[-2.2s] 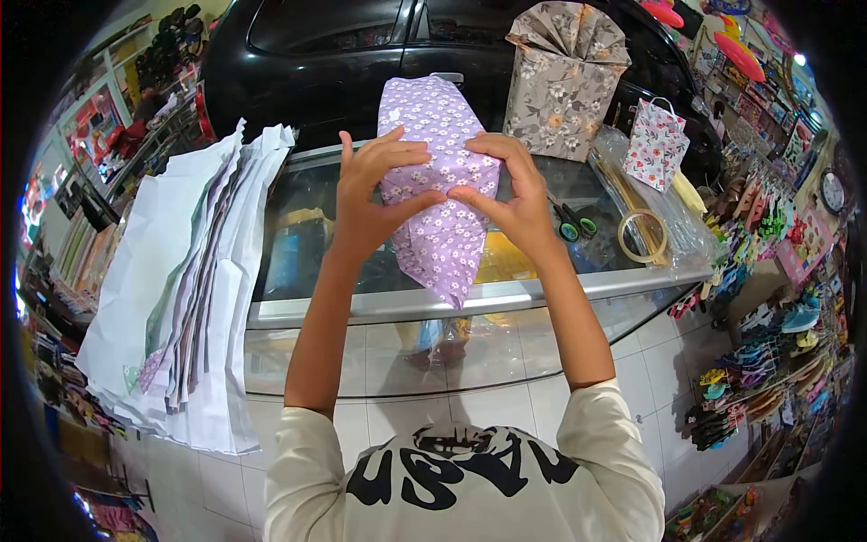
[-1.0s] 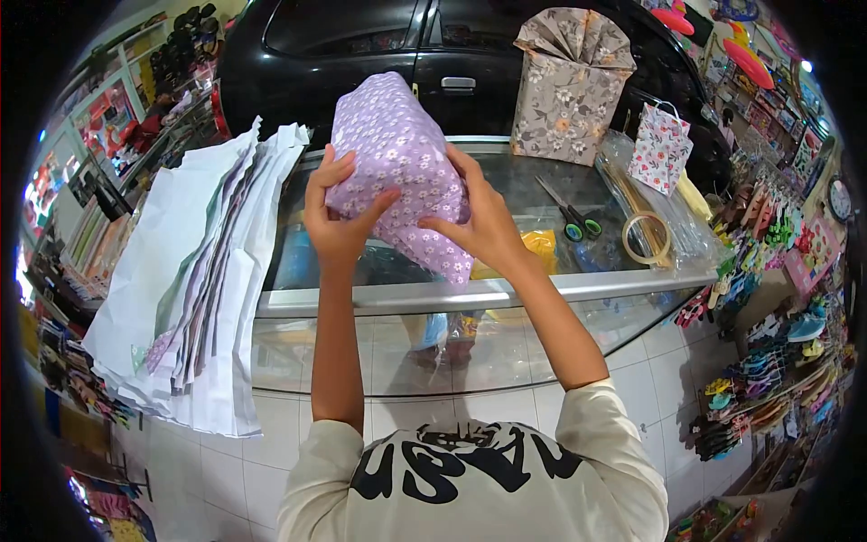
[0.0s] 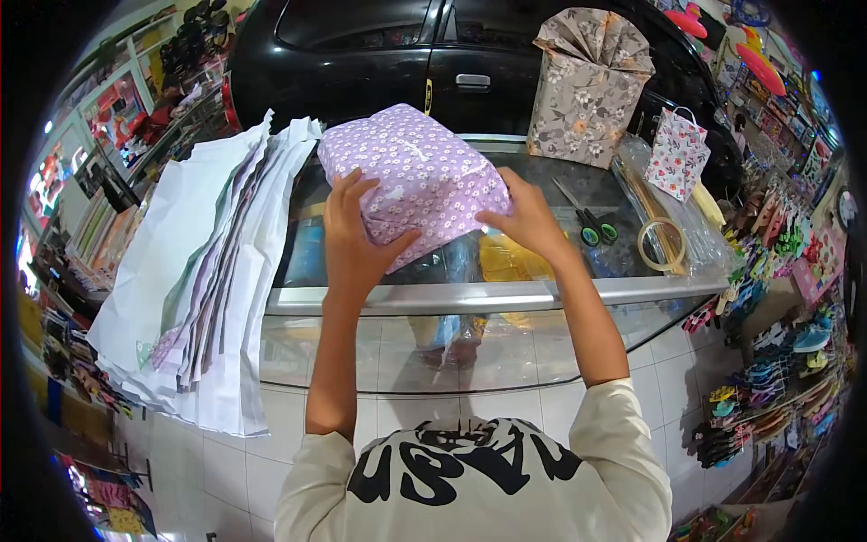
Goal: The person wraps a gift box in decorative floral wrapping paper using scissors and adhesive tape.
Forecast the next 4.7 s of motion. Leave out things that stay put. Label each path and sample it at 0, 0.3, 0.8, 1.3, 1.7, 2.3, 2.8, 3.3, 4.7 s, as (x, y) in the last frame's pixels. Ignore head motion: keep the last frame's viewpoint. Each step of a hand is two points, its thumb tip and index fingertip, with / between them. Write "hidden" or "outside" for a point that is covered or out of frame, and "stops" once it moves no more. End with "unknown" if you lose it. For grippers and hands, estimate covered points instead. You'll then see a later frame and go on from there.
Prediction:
gift box in purple floral paper: (413, 183) (442, 159) (449, 174) (454, 173) (453, 172) (449, 175) (448, 171) (446, 168) (448, 177)
left hand: (413, 232)/(370, 187) (446, 215)/(381, 181) (451, 192)/(418, 125) (421, 177)/(442, 153) (424, 174)/(448, 155) (415, 172)/(444, 154) (420, 171)/(442, 150) stops
right hand: (479, 217)/(484, 176) (497, 144)/(505, 107) (492, 171)/(476, 146) (501, 169)/(481, 154) (500, 171)/(481, 154) (476, 201)/(468, 168) (478, 186)/(463, 162) (467, 196)/(466, 167) (467, 192)/(456, 169)

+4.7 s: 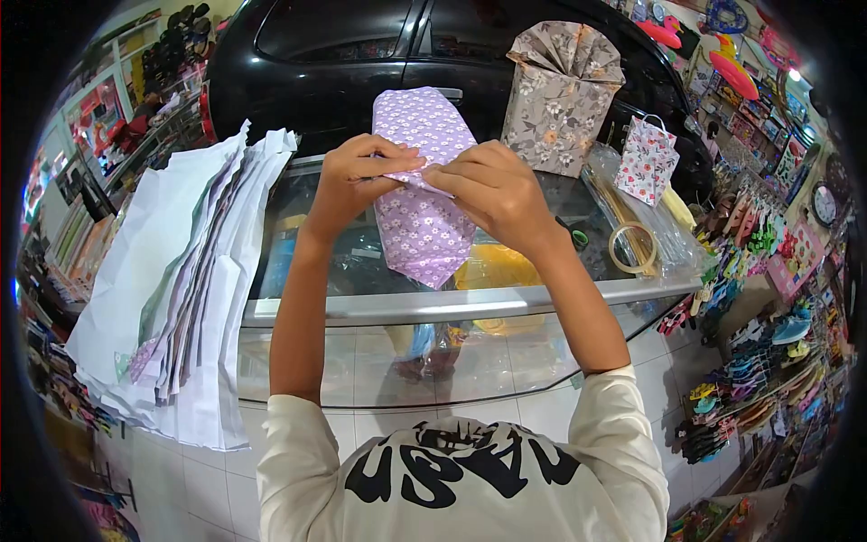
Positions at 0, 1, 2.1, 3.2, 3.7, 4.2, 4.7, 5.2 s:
left hand: (396, 185)/(417, 162) (399, 185)/(415, 157) (436, 236)/(399, 145) (421, 190)/(440, 161) (419, 173)/(438, 161) (415, 172)/(440, 157) (420, 167)/(439, 155) (422, 170)/(431, 153)
right hand: (441, 200)/(431, 177) (428, 191)/(414, 177) (452, 213)/(457, 144) (463, 200)/(456, 151) (477, 176)/(469, 165) (465, 197)/(453, 175) (445, 201)/(437, 186) (428, 195)/(417, 182)

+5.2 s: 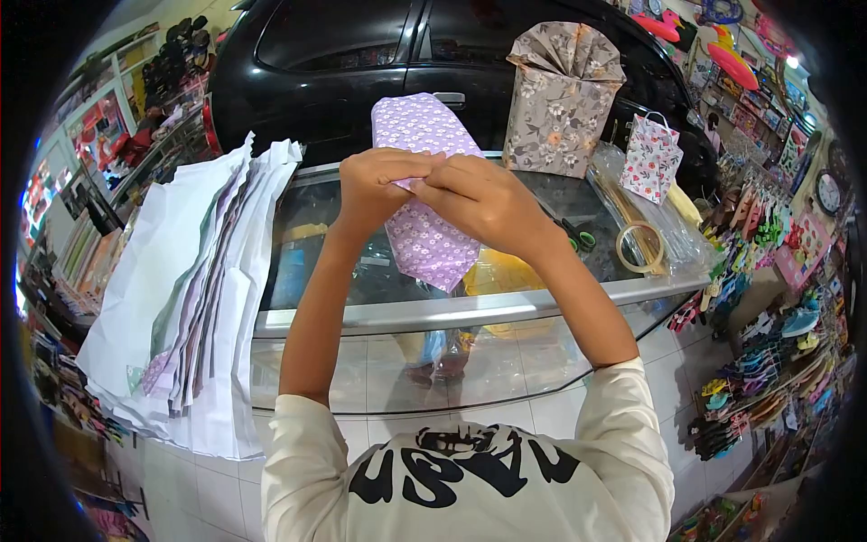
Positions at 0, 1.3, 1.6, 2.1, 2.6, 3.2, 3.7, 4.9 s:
gift box in purple floral paper: (427, 190) (440, 185) (442, 196) (444, 204) (441, 208) (442, 201) (439, 197) (432, 185)
left hand: (427, 179)/(435, 162) (458, 210)/(472, 185) (457, 206)/(474, 185) (452, 211)/(465, 193) (450, 191)/(467, 181) (439, 199)/(462, 178) (443, 190)/(450, 174) (399, 193)/(433, 174)
right hand: (434, 205)/(422, 192) (485, 199)/(482, 193) (479, 199)/(483, 184) (452, 209)/(469, 189) (460, 202)/(459, 190) (471, 191)/(493, 177) (469, 184)/(470, 174) (476, 188)/(458, 174)

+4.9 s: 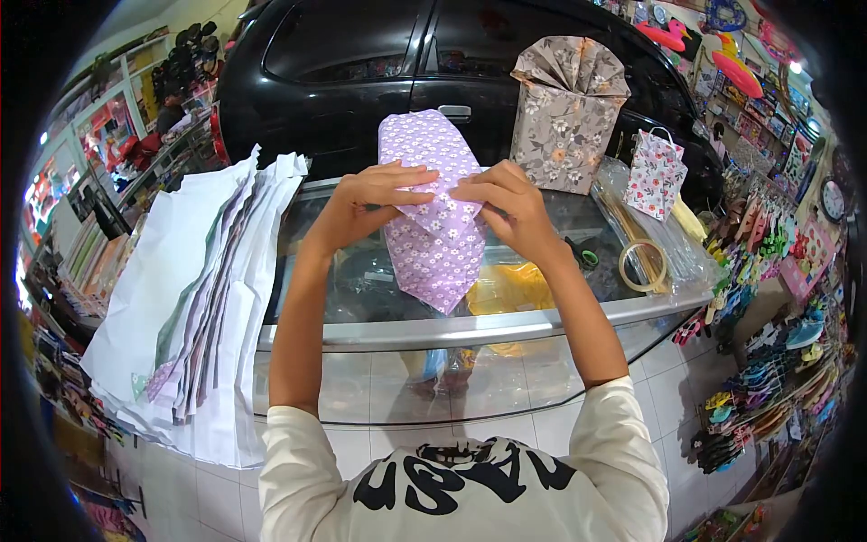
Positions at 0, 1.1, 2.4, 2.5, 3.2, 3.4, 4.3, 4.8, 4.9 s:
left hand: (401, 215)/(434, 197) (400, 211)/(419, 199) (420, 217)/(420, 179) (421, 218)/(419, 177) (452, 213)/(455, 179) (452, 214)/(454, 180) (447, 252)/(415, 170) (448, 269)/(435, 203) (450, 269)/(432, 199)
right hand: (477, 210)/(459, 196) (482, 206)/(476, 195) (447, 223)/(449, 182) (444, 222)/(445, 184) (475, 206)/(472, 174) (478, 194)/(474, 180) (463, 237)/(482, 167) (455, 256)/(489, 164) (454, 255)/(491, 163)

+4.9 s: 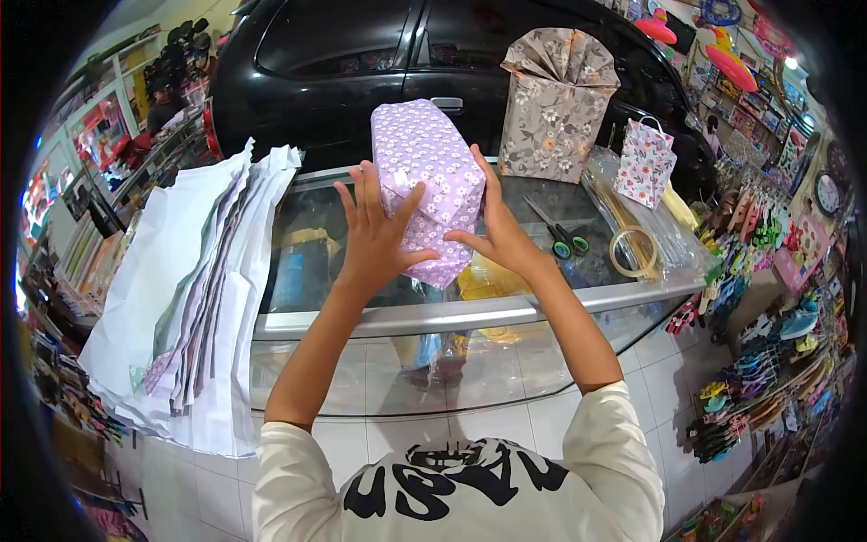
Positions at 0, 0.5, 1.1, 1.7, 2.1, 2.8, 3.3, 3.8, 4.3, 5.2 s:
roll of clear tape: (633, 251) (633, 251) (624, 260) (618, 281) (580, 254) (533, 239) (530, 248) (554, 250) (545, 234) (558, 234)
left hand: (442, 254)/(423, 185) (432, 278)/(400, 221) (570, 314)/(576, 297) (623, 304)/(596, 267) (586, 282)/(555, 242) (540, 257)/(527, 212) (547, 228)/(536, 192) (559, 218)/(553, 208) (560, 188)/(556, 179) (582, 166)/(576, 158)
right hand: (445, 240)/(480, 150) (565, 250)/(580, 211) (646, 259)/(654, 256) (612, 324)/(626, 312) (600, 253)/(592, 231) (552, 231)/(550, 227) (563, 209)/(564, 203) (565, 255)/(574, 182) (534, 245)/(542, 193) (560, 247)/(569, 235)

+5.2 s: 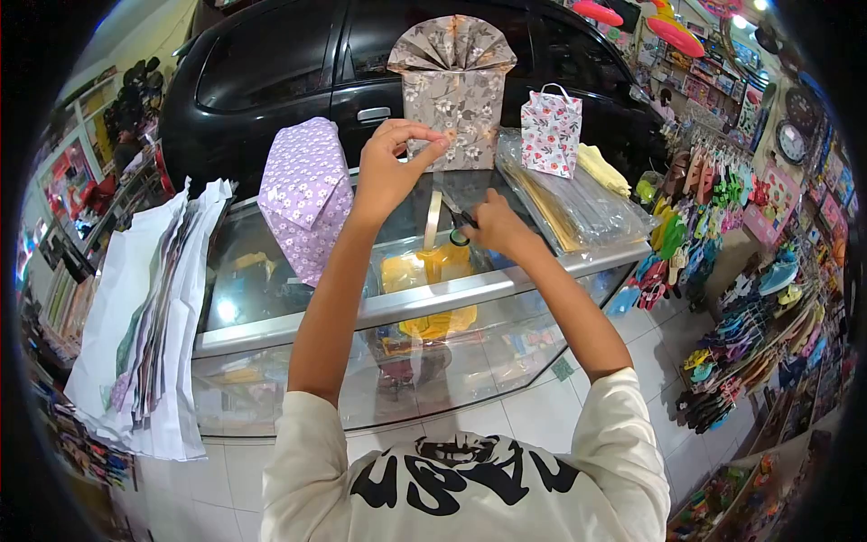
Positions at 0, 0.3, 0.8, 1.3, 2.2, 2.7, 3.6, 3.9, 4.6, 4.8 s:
roll of clear tape: (433, 220) (432, 227) (434, 227) (441, 222) (453, 238) (458, 222) (475, 232) (476, 231) (473, 222) (480, 218)
scissors with black and green handles: (458, 220) (465, 223) (537, 217) (495, 247) (505, 209) (508, 202) (526, 216) (529, 217) stops
left hand: (443, 146)/(437, 138) (443, 149)/(437, 141) (448, 151)/(444, 144) (461, 146)/(458, 141) (464, 149)/(461, 142) (461, 149)/(458, 140) (473, 159)/(473, 150) (476, 160)/(476, 151) (459, 162)/(454, 154) (464, 172)/(455, 165)
right hand: (464, 235)/(476, 221) (478, 241)/(486, 227) (533, 242)/(536, 215) (482, 293)/(524, 271) (521, 252)/(520, 201) (525, 240)/(528, 213) (541, 256)/(550, 233) (539, 259)/(548, 241) (529, 255)/(554, 241) (519, 254)/(549, 240)

